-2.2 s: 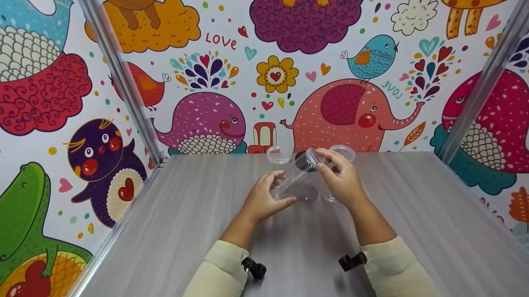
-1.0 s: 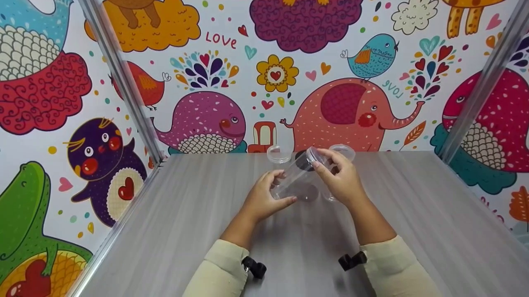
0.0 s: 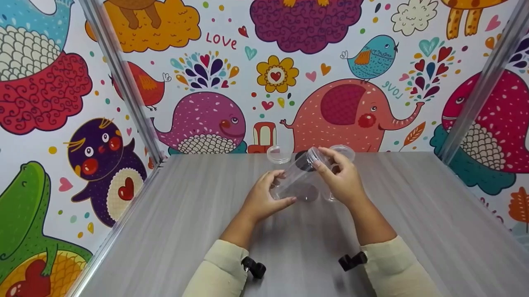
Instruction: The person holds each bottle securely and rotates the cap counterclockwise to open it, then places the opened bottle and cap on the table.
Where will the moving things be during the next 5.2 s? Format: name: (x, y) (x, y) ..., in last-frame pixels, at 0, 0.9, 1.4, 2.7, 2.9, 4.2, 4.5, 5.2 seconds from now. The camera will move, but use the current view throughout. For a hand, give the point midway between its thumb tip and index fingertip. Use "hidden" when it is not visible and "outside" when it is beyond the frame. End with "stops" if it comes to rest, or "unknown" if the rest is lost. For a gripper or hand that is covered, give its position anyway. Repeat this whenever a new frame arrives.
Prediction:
clear plastic bottle: (294, 175) (257, 155) (235, 156) (215, 168) (214, 168) (206, 168) stops
clear screw cap: (317, 158) (364, 141) (381, 154) (358, 180) (356, 182) (351, 184) stops
left hand: (290, 189) (256, 169) (236, 170) (216, 181) (214, 182) (202, 182) (204, 175) (243, 173)
right hand: (316, 160) (365, 142) (382, 147) (358, 182) (355, 184) (359, 179) (363, 168) (364, 157)

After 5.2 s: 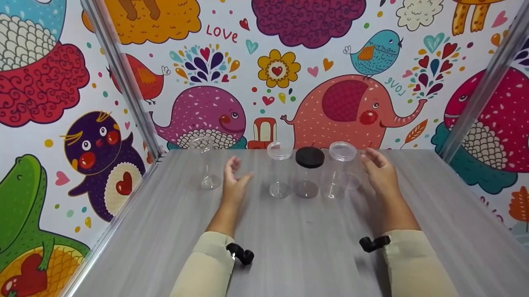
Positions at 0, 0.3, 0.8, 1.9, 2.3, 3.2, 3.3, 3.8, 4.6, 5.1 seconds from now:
clear plastic bottle: (279, 173) (279, 173) (280, 173) (280, 169) (285, 165) (298, 171) stops
clear screw cap: (279, 150) (279, 150) (280, 150) (287, 144) (298, 145) (322, 154) stops
left hand: (243, 169) (264, 178) (278, 181) (277, 177) (280, 178) (295, 184) stops
right hand: (365, 155) (365, 153) (364, 153) (362, 140) (345, 144) (323, 157) (323, 158) (322, 161) (328, 154) (325, 157)

